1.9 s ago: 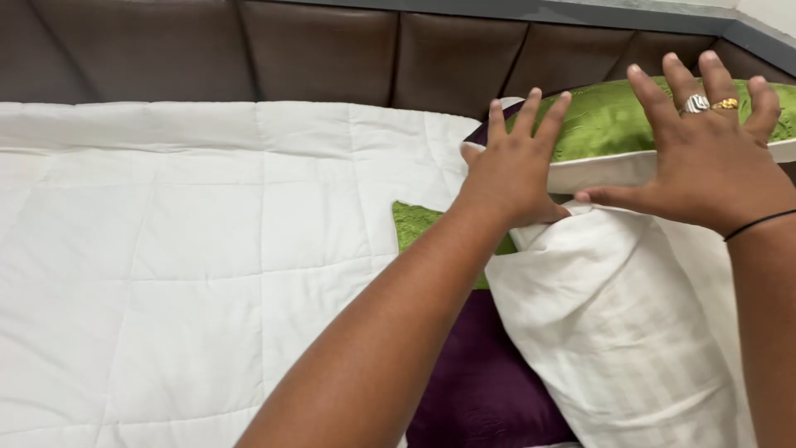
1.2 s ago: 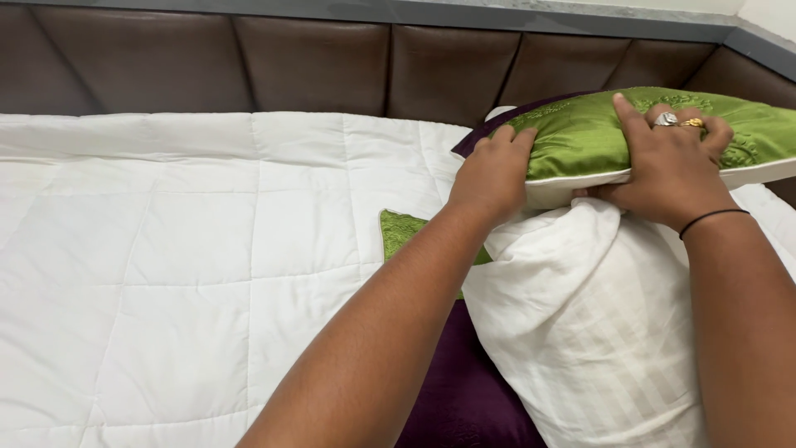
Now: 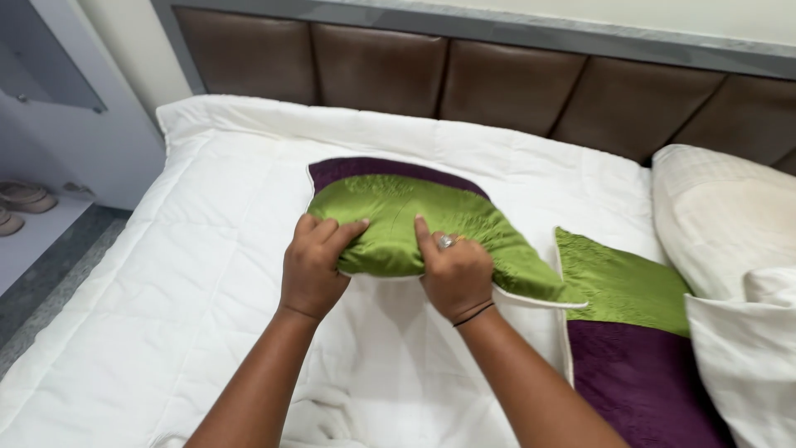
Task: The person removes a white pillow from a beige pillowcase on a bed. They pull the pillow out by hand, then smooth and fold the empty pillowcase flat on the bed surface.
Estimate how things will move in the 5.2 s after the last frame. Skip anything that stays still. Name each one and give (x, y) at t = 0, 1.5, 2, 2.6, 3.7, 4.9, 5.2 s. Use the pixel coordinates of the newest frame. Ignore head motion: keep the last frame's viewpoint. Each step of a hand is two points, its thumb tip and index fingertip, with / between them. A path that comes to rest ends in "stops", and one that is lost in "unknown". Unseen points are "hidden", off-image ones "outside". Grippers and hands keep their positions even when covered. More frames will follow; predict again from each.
beige pillowcase with green and purple front: (417, 230) (405, 243) (427, 219) (398, 303) (396, 329) (375, 289) (374, 287)
white pillow insert with pink tint: hidden hidden hidden (448, 264) (454, 280) (456, 292) (454, 297)
left hand: (354, 248)/(365, 221) (337, 259)/(319, 226) (302, 214)/(301, 196) (316, 275)/(322, 272) (404, 265)/(400, 267) (463, 229)/(454, 232) (465, 235)/(454, 243)
right hand: (436, 245)/(417, 217) (495, 255)/(493, 249) (525, 232)/(529, 207) (508, 301)/(503, 295) (508, 278)/(513, 266) (486, 230)/(491, 223) (490, 230)/(493, 225)

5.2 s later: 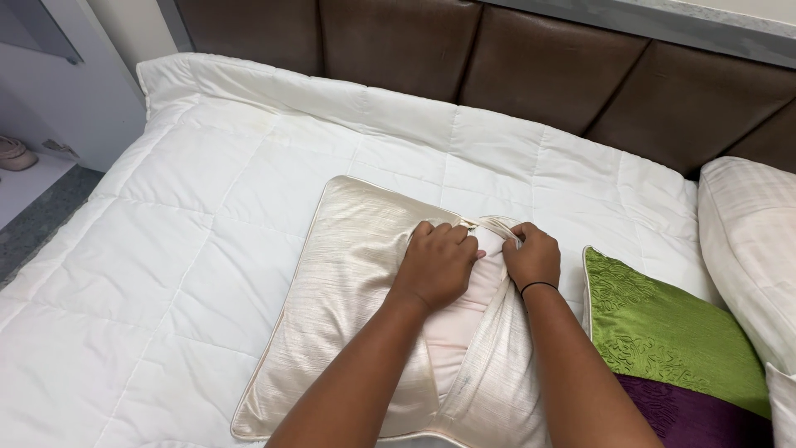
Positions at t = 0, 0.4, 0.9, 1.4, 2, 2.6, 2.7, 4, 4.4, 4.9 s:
beige pillowcase with green and purple front: (367, 299) (359, 299) (352, 307) (364, 320) (364, 327) (332, 331) (331, 331) (328, 332) (327, 328) (331, 323)
white pillow insert with pink tint: (460, 317) (459, 319) (470, 294) (484, 281) (486, 302) (473, 316) (474, 311) (459, 295) (459, 299) (467, 295)
left hand: (481, 251)/(467, 258) (481, 258)/(465, 262) (461, 241)/(452, 244) (477, 350)/(492, 308) (478, 398)/(479, 377) (442, 333)/(431, 335) (434, 328)/(431, 334) (438, 335)/(453, 329) (422, 323)/(435, 319) (440, 334)/(445, 325)
right hand: (509, 239)/(513, 233) (509, 241)/(513, 235) (517, 261)/(516, 254) (476, 365)/(511, 318) (480, 394)/(510, 339) (501, 399)/(521, 343) (502, 397)/(522, 339) (496, 407)/(506, 347) (499, 413)/(506, 351) (489, 409)/(510, 384)

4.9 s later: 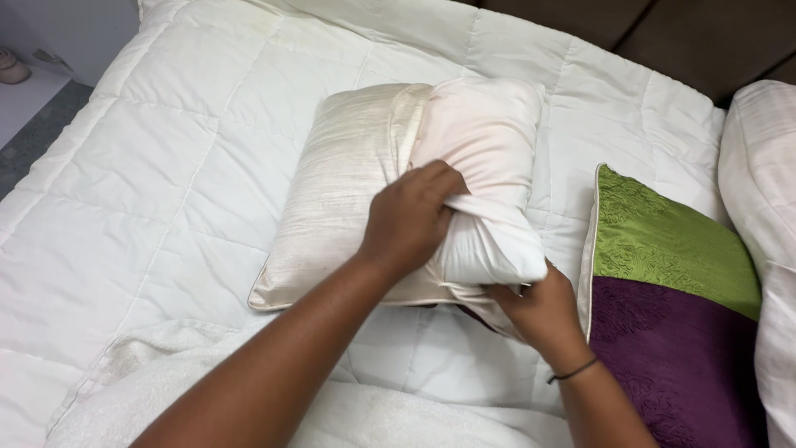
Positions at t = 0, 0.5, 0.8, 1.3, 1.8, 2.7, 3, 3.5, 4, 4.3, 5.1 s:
beige pillowcase with green and purple front: (348, 197) (378, 209) (376, 208) (397, 177) (376, 185) (375, 198) (376, 201) (369, 204) (359, 207) (352, 207) (350, 214)
white pillow insert with pink tint: (483, 174) (491, 207) (489, 206) (517, 193) (511, 199) (495, 214) (497, 218) (499, 221) (496, 228) (494, 230) (475, 232)
left hand: (454, 203)/(460, 193) (341, 147)/(298, 137) (313, 178)/(286, 198) (327, 126)/(309, 138) (293, 125)/(276, 143) (324, 168)/(315, 173) (317, 149)/(317, 172) (297, 146)/(299, 155) (283, 144)/(288, 154) (272, 140)/(276, 148) (326, 143)/(283, 128)
right hand: (492, 284)/(513, 265) (510, 240)/(561, 226) (498, 239)/(534, 233) (547, 216)/(551, 230) (556, 217)/(562, 221) (550, 213)/(530, 221) (535, 226)/(524, 229) (536, 231)/(533, 235) (538, 233)/(537, 235) (542, 234)/(539, 236) (527, 205)/(554, 197)

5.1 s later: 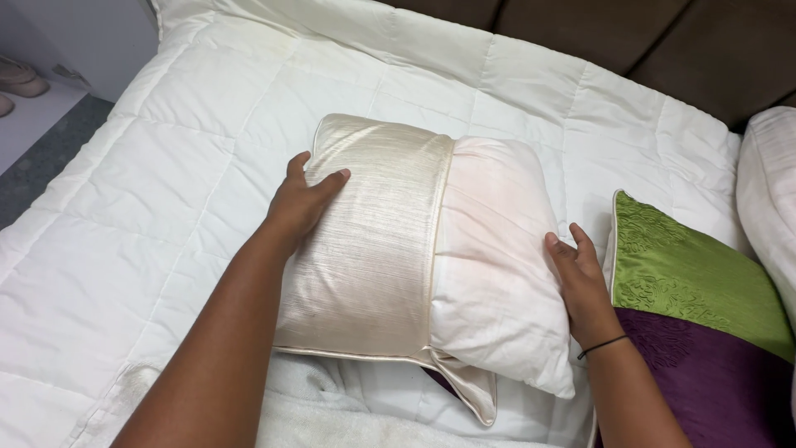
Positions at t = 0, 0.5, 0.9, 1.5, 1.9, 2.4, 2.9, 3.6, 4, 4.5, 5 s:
beige pillowcase with green and purple front: (367, 243) (372, 241) (373, 238) (360, 238) (364, 249) (362, 244) (361, 238) (381, 239) (370, 250) (349, 249) (363, 256)
white pillow insert with pink tint: (491, 261) (491, 266) (501, 266) (496, 265) (494, 269) (496, 260) (498, 260) (504, 264) (497, 277) stops
left hand: (346, 173)/(302, 156) (338, 170)/(322, 201) (317, 162)/(302, 176) (301, 152)/(291, 162) (335, 226)/(282, 211) (287, 297)/(292, 266) (286, 260)/(258, 245) (352, 166)/(322, 185) (321, 164)/(323, 179) (293, 162)/(279, 174) (349, 169)/(312, 145)
right hand: (546, 237)/(572, 227) (523, 251)/(522, 255) (540, 249)/(539, 246) (545, 252)/(544, 256) (547, 277)/(555, 268) (522, 299)/(545, 257) (537, 293)/(553, 259) (562, 231)/(547, 243) (549, 246)/(548, 245) (557, 255)/(558, 254) (582, 231)/(597, 220)

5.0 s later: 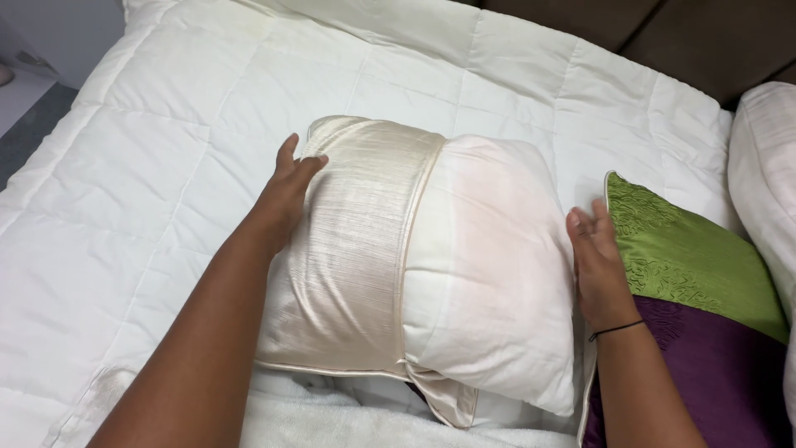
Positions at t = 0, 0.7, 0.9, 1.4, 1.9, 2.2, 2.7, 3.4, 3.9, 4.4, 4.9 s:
beige pillowcase with green and purple front: (348, 249) (361, 247) (356, 246) (334, 245) (339, 254) (350, 256) (344, 244) (321, 248) (334, 252) (343, 226) (340, 224)
white pillow insert with pink tint: (483, 268) (499, 280) (503, 279) (503, 277) (483, 271) (482, 272) (488, 271) (469, 264) (472, 256) (483, 239) (482, 240)
left hand: (328, 158)/(289, 132) (308, 130)/(323, 151) (285, 121)/(299, 139) (240, 107)/(251, 125) (304, 154)/(278, 158) (329, 189)/(305, 212) (285, 148)/(278, 179) (299, 176)/(266, 179) (322, 293)/(319, 244) (300, 160)/(295, 184) (273, 167)/(259, 199)
right hand: (575, 217)/(591, 204) (582, 210)/(560, 216) (591, 209)/(570, 209) (602, 206)/(580, 209) (566, 220)/(566, 223) (537, 229)/(552, 239) (572, 224)/(571, 232) (581, 231)/(579, 231) (507, 262)/(550, 252) (551, 226)/(570, 227) (551, 228)/(580, 229)

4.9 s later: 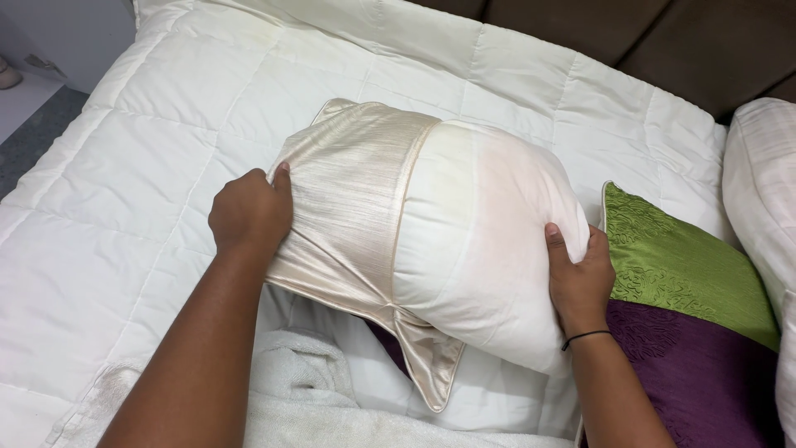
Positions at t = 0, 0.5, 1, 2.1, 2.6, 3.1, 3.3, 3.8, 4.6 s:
beige pillowcase with green and purple front: (346, 224) (343, 219) (355, 225) (325, 242) (344, 242) (355, 240) (349, 237) (325, 238) (338, 246)
white pillow insert with pink tint: (483, 243) (481, 243) (480, 247) (477, 267) (482, 266) (489, 272) (485, 271) (482, 269) (479, 262)
left hand: (284, 168)/(269, 199) (289, 182)/(264, 207) (345, 164)/(306, 180) (282, 160)/(288, 176) (336, 160)/(286, 154) (338, 139)/(349, 173) (324, 139)/(337, 162) (282, 137)/(290, 149) (343, 268)/(331, 252)
right hand: (548, 229)/(576, 231) (553, 232)/(579, 234) (576, 223)/(566, 228) (572, 228)/(565, 229) (595, 228)/(601, 217) (599, 223)/(574, 221) (599, 223)/(581, 221) (606, 224)/(596, 222) (535, 264)/(575, 233)

